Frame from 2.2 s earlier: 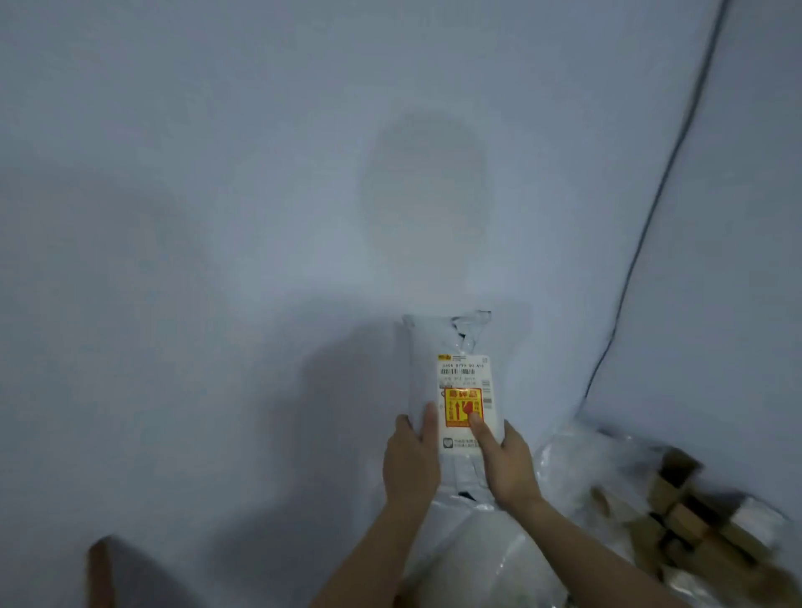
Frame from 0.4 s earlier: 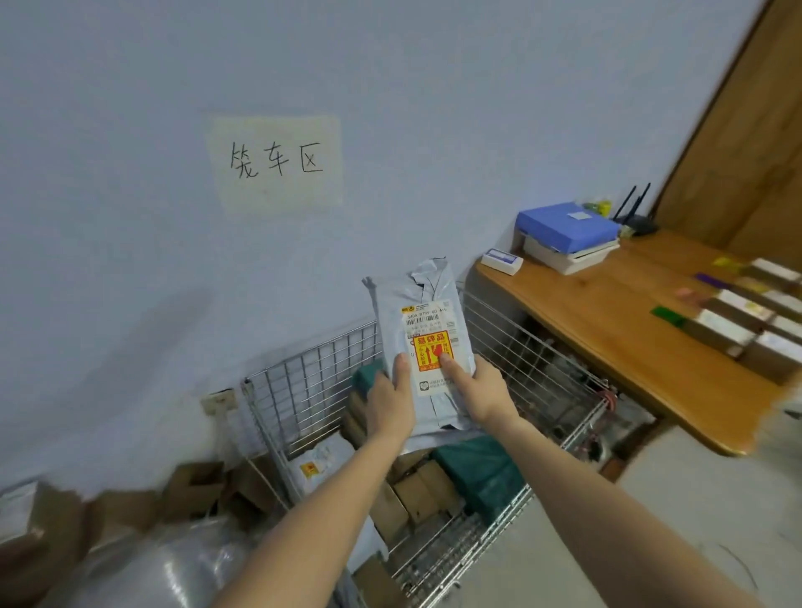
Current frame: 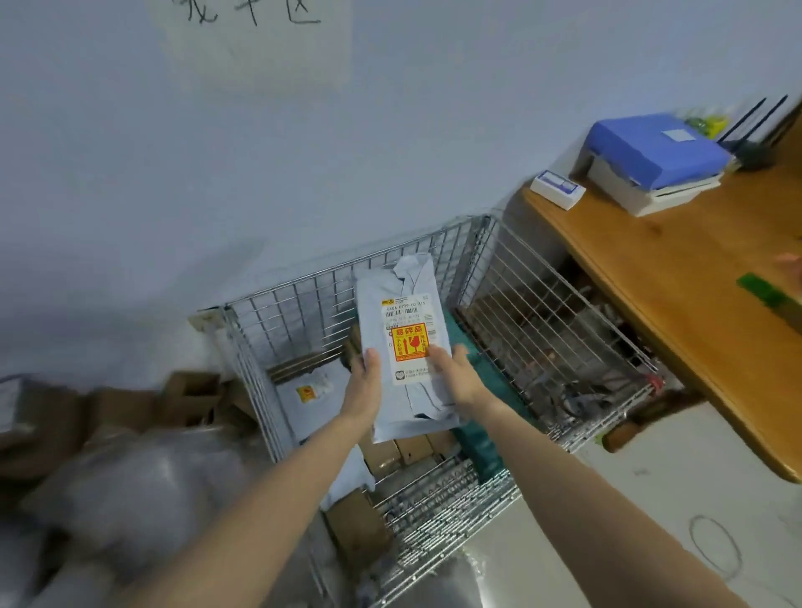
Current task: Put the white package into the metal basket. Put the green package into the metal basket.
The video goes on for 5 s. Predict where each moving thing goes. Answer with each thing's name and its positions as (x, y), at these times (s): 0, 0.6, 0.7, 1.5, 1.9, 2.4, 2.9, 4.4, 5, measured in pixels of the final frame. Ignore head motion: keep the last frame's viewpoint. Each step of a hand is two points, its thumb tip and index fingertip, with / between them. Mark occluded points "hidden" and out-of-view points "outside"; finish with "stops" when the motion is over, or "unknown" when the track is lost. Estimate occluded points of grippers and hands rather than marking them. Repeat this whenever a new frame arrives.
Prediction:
white package with yellow sticker: (403, 345) (354, 398) (342, 403) (308, 400) stops
left hand: (371, 347)/(372, 349) (338, 408)/(327, 399) (328, 412)/(315, 405) (325, 405)/(311, 385) (304, 282)/(302, 266) outside unknown
right hand: (423, 344)/(433, 355) (371, 411)/(367, 394) (363, 415)/(359, 397) (336, 403)/(331, 388) (333, 283)/(321, 271) (75, 112)/(24, 73) unknown

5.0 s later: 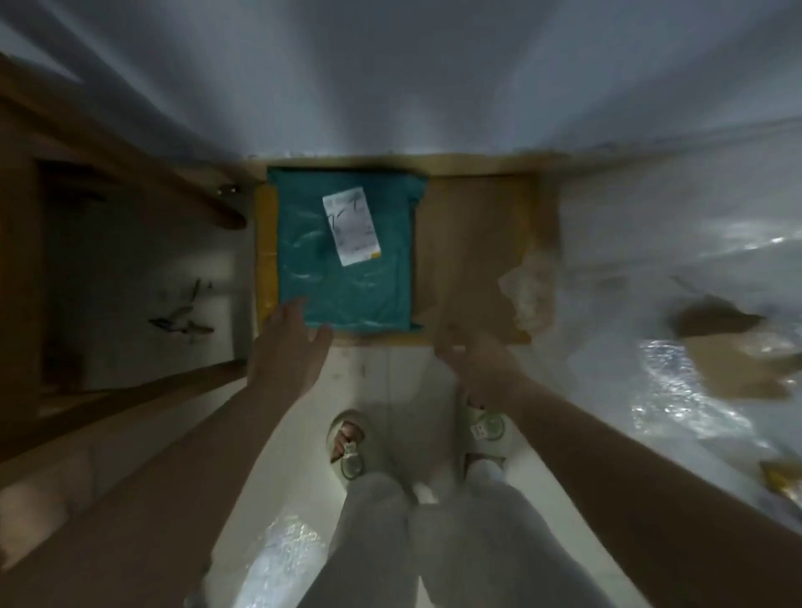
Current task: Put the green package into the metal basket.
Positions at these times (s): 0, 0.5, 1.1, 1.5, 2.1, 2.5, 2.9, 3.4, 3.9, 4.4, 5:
green package with white label: (346, 251) (346, 247) (388, 291) hidden hidden hidden hidden hidden hidden hidden outside
left hand: (326, 321)/(306, 295) (298, 250)/(284, 258) (332, 287)/(359, 312) unknown
right hand: (437, 346)/(442, 339) (379, 259)/(390, 267) (444, 276)/(438, 293) unknown

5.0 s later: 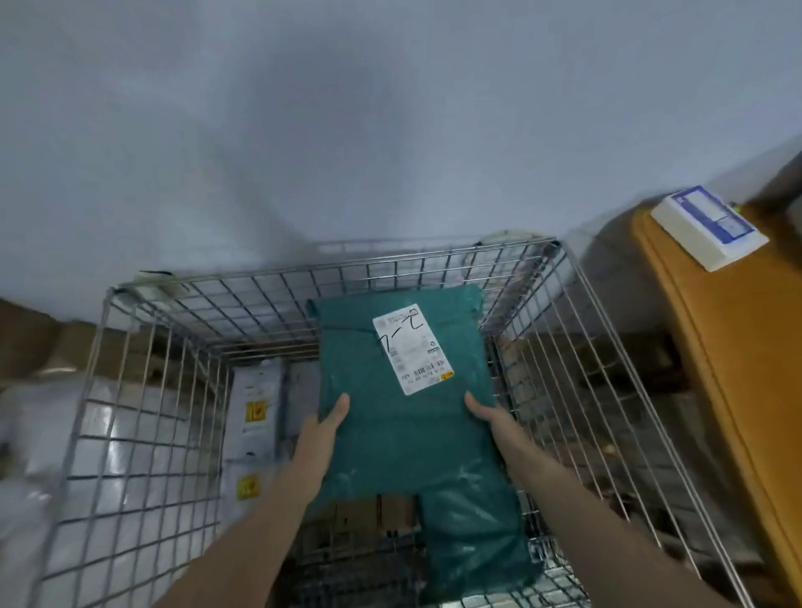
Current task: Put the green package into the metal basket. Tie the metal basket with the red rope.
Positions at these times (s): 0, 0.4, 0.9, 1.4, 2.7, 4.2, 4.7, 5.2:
green package with white label: (405, 391) (393, 383) (394, 372) stops
left hand: (354, 392)/(353, 394) (356, 384)/(340, 378) (352, 381)/(341, 375) (339, 353)/(310, 322) outside outside (618, 519)/(625, 543) (210, 518)/(157, 517)
right hand: (461, 394)/(447, 400) (430, 385)/(446, 373) (433, 382)/(445, 372) (418, 363)/(436, 329) outside outside outside (495, 490)/(515, 487)

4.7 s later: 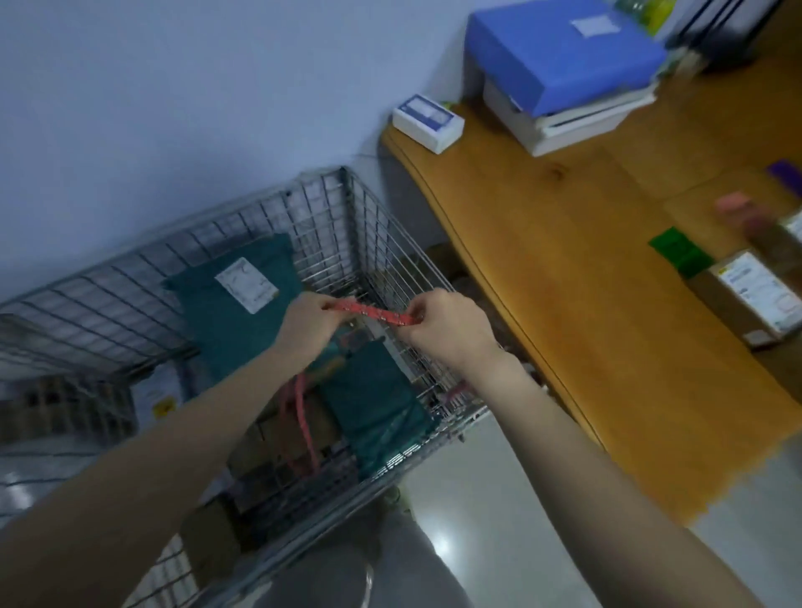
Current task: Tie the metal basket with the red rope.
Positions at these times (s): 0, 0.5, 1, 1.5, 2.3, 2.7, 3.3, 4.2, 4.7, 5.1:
red rope: (370, 312) outside outside outside (45, 355) (122, 344) (116, 354) (112, 324) (99, 363) (88, 395)
left hand: (353, 304)/(360, 315) (53, 382)/(7, 388) outside/(7, 319) outside (56, 369)/(57, 388) (85, 349)/(87, 335) (61, 285)/(83, 289) (86, 425)/(96, 423) (121, 485)/(130, 478) (159, 526)/(160, 522)
right hand: (393, 328)/(405, 333) (202, 277)/(204, 267) outside outside (35, 243)/(25, 251) (76, 251)/(67, 251) (89, 268)/(76, 285) (127, 452)/(123, 452) (148, 487)/(164, 493) (181, 504)/(172, 483)

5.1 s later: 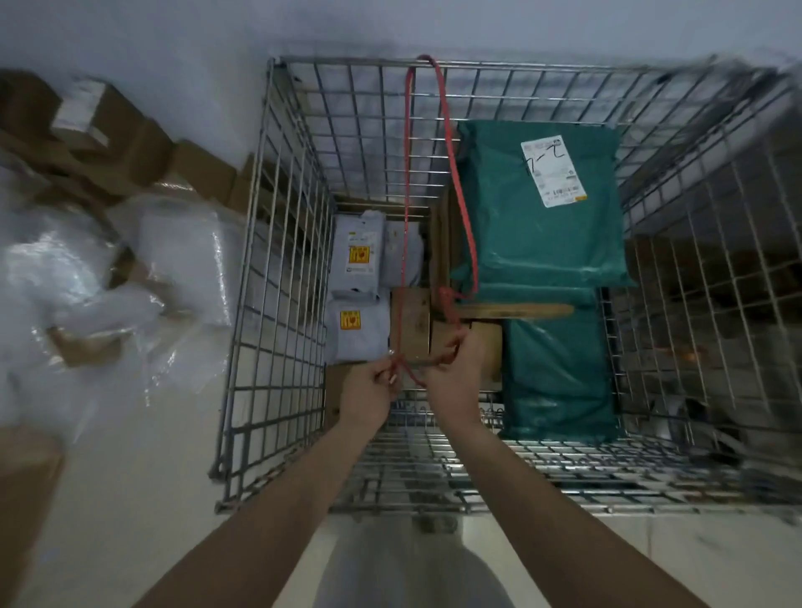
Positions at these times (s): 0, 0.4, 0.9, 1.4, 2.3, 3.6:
red rope: (457, 194) (426, 258) (415, 325) (398, 362) (408, 331) (397, 319)
left hand: (385, 371)/(401, 372) (414, 425)/(424, 440) (392, 514)/(405, 574) (381, 568)/(394, 559) (401, 515)/(396, 494) (404, 499)/(411, 491)
right hand: (427, 368)/(441, 344) (454, 445)/(444, 417) (445, 510)/(416, 561) (429, 543)/(402, 552) (410, 508)/(415, 501) (418, 491)/(409, 482)

